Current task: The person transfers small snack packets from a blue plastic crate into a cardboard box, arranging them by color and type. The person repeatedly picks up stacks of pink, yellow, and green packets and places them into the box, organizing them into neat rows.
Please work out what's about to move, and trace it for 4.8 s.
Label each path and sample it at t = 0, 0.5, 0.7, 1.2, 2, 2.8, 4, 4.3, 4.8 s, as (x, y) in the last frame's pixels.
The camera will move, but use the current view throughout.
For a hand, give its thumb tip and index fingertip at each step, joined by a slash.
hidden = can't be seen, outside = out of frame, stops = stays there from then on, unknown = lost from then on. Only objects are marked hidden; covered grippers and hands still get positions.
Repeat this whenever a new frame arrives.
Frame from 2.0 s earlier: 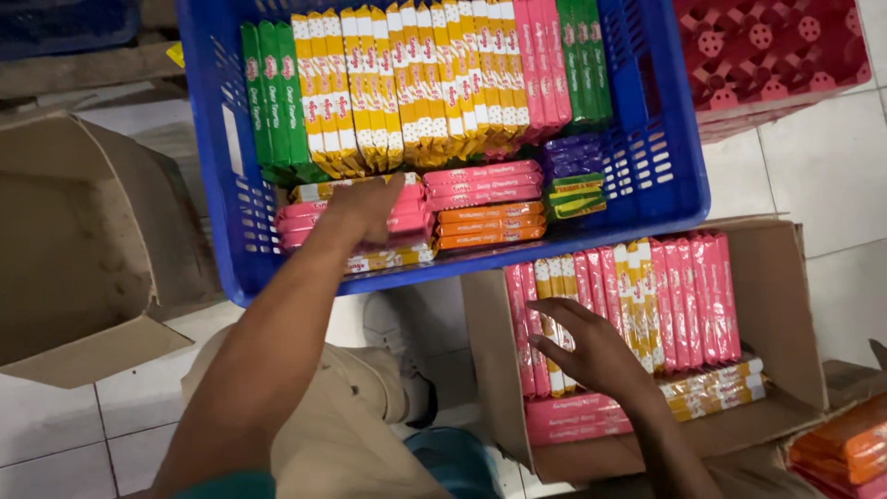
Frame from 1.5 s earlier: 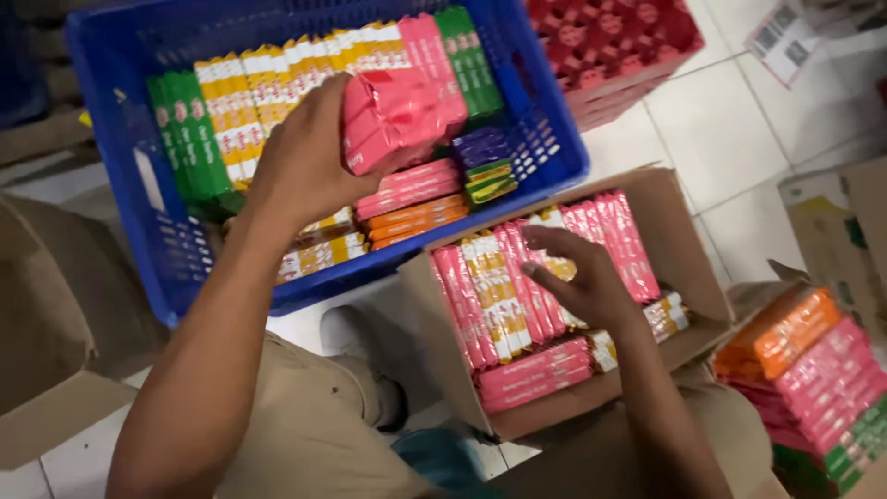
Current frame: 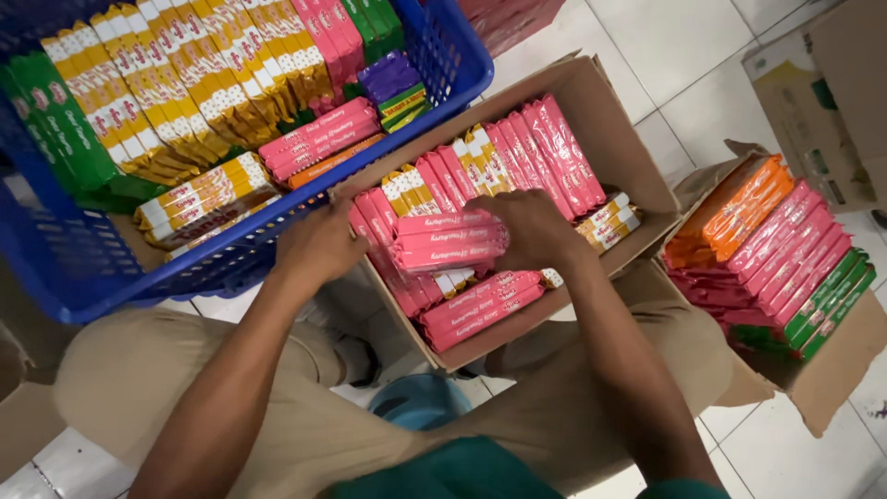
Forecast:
bundle of pink wafer packets: (449, 241) (388, 222) (385, 226) (386, 223) (394, 242) stops
bundle of green wafer packets: (53, 125) (53, 125) (53, 125) (53, 125) (53, 125) (52, 140) (12, 147) (2, 132) (369, 168)
left hand: (367, 239)/(350, 202) (350, 244)/(338, 186) (347, 248)/(335, 189) (349, 247)/(336, 196) (142, 190)/(132, 193) outside (29, 143)/outside (4, 169)/outside (345, 171)/(301, 107)
right hand: (490, 266)/(465, 207) (385, 275)/(395, 220) (380, 282)/(383, 218) (375, 288)/(373, 217) (339, 316)/(326, 293) (323, 307)/(314, 288) (334, 301)/(319, 281) (335, 265)/(323, 227) (395, 246)/(369, 118)

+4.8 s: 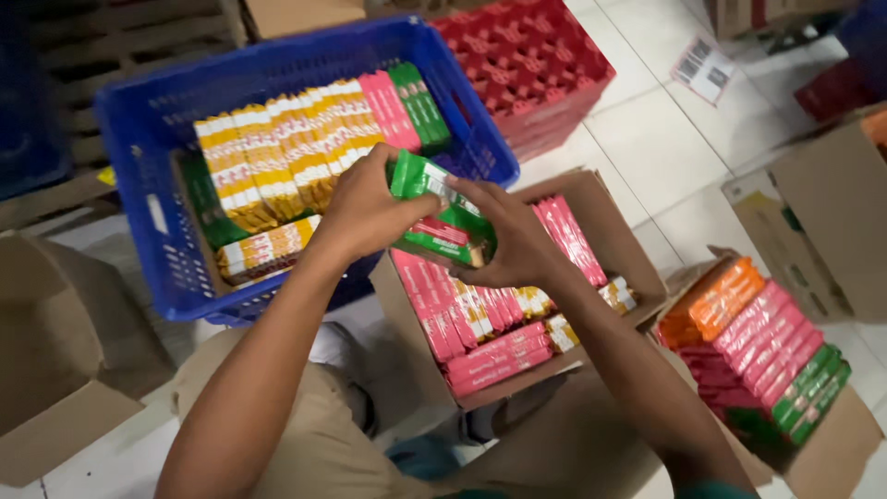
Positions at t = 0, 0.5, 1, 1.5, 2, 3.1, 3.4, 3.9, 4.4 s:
bundle of green wafer packets: (443, 215) (516, 281) (467, 289) stops
bundle of yellow-white wafer packets: (231, 169) (231, 169) (231, 169) (231, 169) (231, 169) (228, 168) (221, 171) (277, 97) (512, 225)
left hand: (438, 208)/(409, 171) (396, 233)/(394, 211) (390, 247)/(390, 231) (376, 244)/(382, 227) (272, 190)/(262, 172) (264, 192)/(197, 164) (216, 170)/(216, 180) (264, 146)/(249, 125) (466, 273)/(457, 218)
right hand: (450, 275)/(451, 181) (522, 274)/(530, 231) (471, 273)/(472, 246) (460, 262)/(470, 235) (421, 271)/(414, 237) (423, 300)/(412, 270) (422, 304)/(411, 276) (422, 268)/(415, 236) (510, 228)/(511, 210)

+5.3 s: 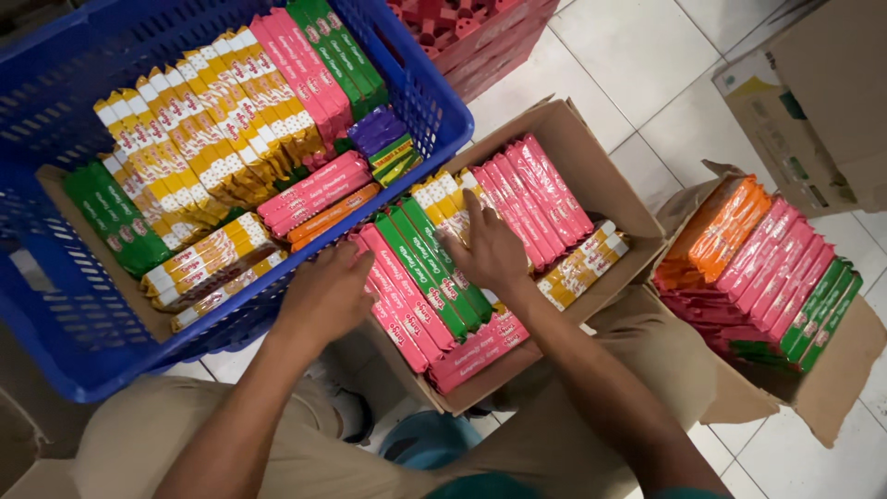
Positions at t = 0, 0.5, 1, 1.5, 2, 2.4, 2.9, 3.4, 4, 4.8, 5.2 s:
bundle of yellow-white wafer packets: (455, 222) (475, 233) stops
bundle of yellow-white wafer packets: (150, 146) (150, 146) (150, 146) (139, 164) (116, 167) (163, 141) (434, 260) (446, 258) (434, 255) (443, 263) (446, 261)
bundle of yellow-white wafer packets: (194, 126) (194, 126) (194, 126) (194, 126) (194, 126) (194, 126) (194, 126) (194, 126) (194, 126) (160, 139) (164, 138)
left hand: (369, 301)/(370, 259) (370, 288)/(374, 250) (177, 171)/(175, 162) (173, 150)/(130, 143) (115, 156)/(80, 148) (150, 136)/(125, 95) (377, 256)/(363, 211) (238, 182)/(217, 166) (208, 139)/(193, 115) (184, 138)/(127, 113) (196, 158)/(102, 99)
right hand: (438, 238)/(462, 193) (417, 245)/(427, 194) (383, 282)/(379, 229) (392, 284)/(387, 227) (389, 284)/(383, 229) (391, 252)/(396, 196) (422, 236)/(458, 182) (437, 242)/(476, 201) (423, 237)/(430, 187) (425, 236)/(430, 178) (436, 222)/(455, 163)

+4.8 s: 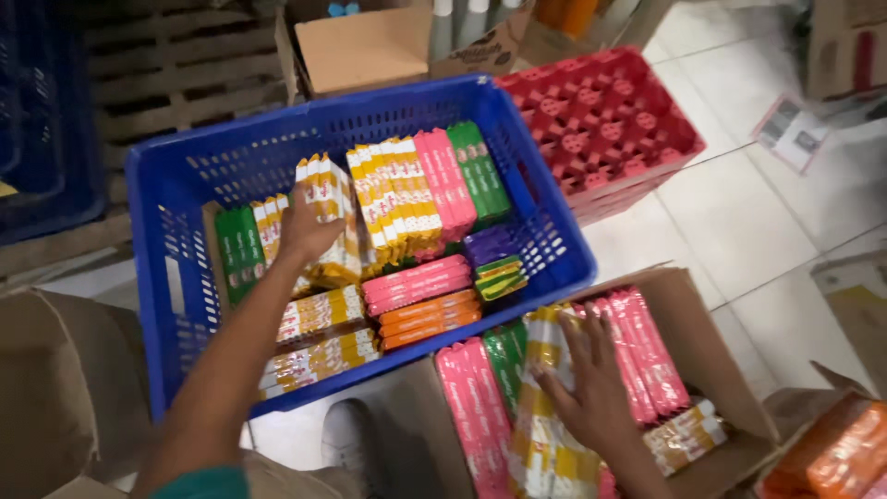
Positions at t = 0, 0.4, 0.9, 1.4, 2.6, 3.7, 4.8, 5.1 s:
bundle of yellow-white wafer packets: (327, 215) (357, 230) (666, 400) (677, 441) (622, 465) stops
bundle of yellow-white wafer packets: (377, 198) (377, 198) (377, 198) (377, 198) (377, 198) (370, 199) (696, 409) (663, 398)
left hand: (345, 219)/(309, 187) (375, 253)/(323, 188) (658, 463)/(614, 319) (499, 333)/(488, 271) (403, 219)/(385, 191) (377, 205)/(343, 178) (530, 408)/(544, 342) (493, 366)/(506, 319)
right hand: (540, 374)/(560, 319) (567, 370)/(598, 317) (686, 400)/(694, 333) (688, 427)/(742, 385) (574, 372)/(583, 352) (510, 386)/(517, 383) (707, 397)/(733, 364) (651, 380)/(671, 360)

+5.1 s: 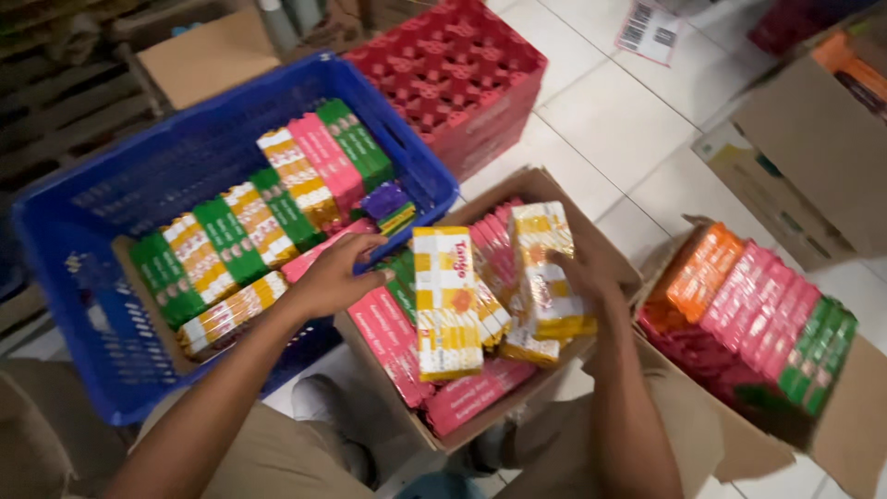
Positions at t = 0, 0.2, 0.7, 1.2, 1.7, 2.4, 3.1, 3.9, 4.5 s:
bundle of yellow-white wafer packets: (295, 172) (295, 172) (295, 172) (290, 167) (290, 178) (387, 166) (643, 241) (608, 243) (602, 245)
left hand: (384, 279)/(388, 240) (360, 256)/(357, 231) (333, 193)/(318, 170) (321, 175)/(300, 165) (309, 174)/(268, 160) (380, 189)/(347, 124) (425, 305)/(418, 255) (389, 327)/(392, 294) (377, 339)/(366, 318)
right hand: (534, 258)/(552, 240) (529, 252)/(549, 219) (406, 290)/(403, 270) (406, 288)/(403, 265) (401, 285)/(401, 262) (470, 237)/(492, 188) (624, 233)/(671, 193) (546, 249)/(567, 212) (422, 324)/(447, 248)

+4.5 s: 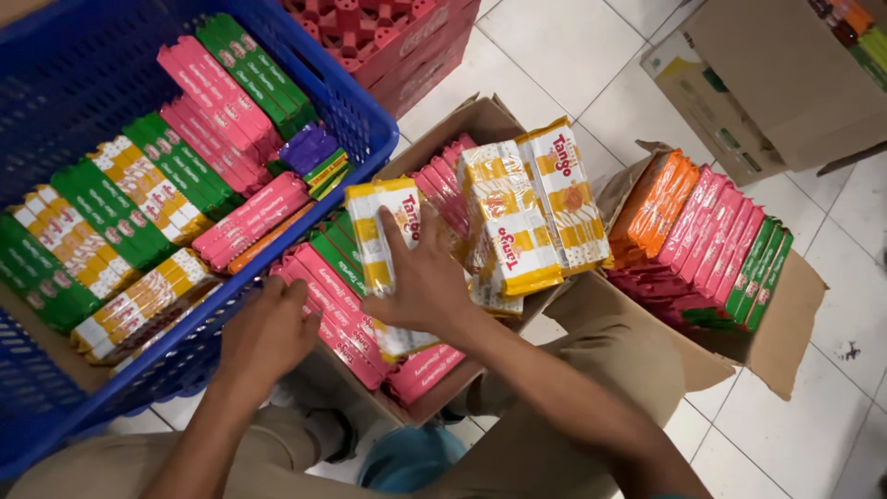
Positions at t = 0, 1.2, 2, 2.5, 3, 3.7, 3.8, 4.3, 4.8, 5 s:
bundle of yellow-white wafer packets: (395, 266) (364, 291) stops
bundle of yellow-white wafer packets: (495, 294) (495, 294) (495, 294) (495, 294) (495, 294) (494, 240) (494, 237) (461, 211) (446, 195) (430, 201)
bundle of yellow-white wafer packets: (510, 218) (487, 205) (400, 253) stops
bundle of yellow-white wafer packets: (565, 197) (565, 197) (565, 197) (559, 192) (555, 188) (560, 170) stops
left hand: (316, 319)/(300, 296) (290, 310)/(275, 293) (288, 316)/(276, 289) (282, 313)/(277, 293) (283, 307)/(285, 301) (289, 312)/(278, 288) (289, 311)/(278, 293) (285, 315)/(277, 295) (278, 315)/(285, 306) (284, 306)/(277, 290)
right hand: (364, 305)/(384, 210) (468, 236)/(491, 164) (415, 257)/(406, 237) (547, 198)/(573, 160) (538, 198)/(557, 141) (463, 242)/(486, 191) (461, 246)/(481, 186) (477, 221)/(469, 183) (445, 227)/(443, 178) (420, 225)/(425, 184)

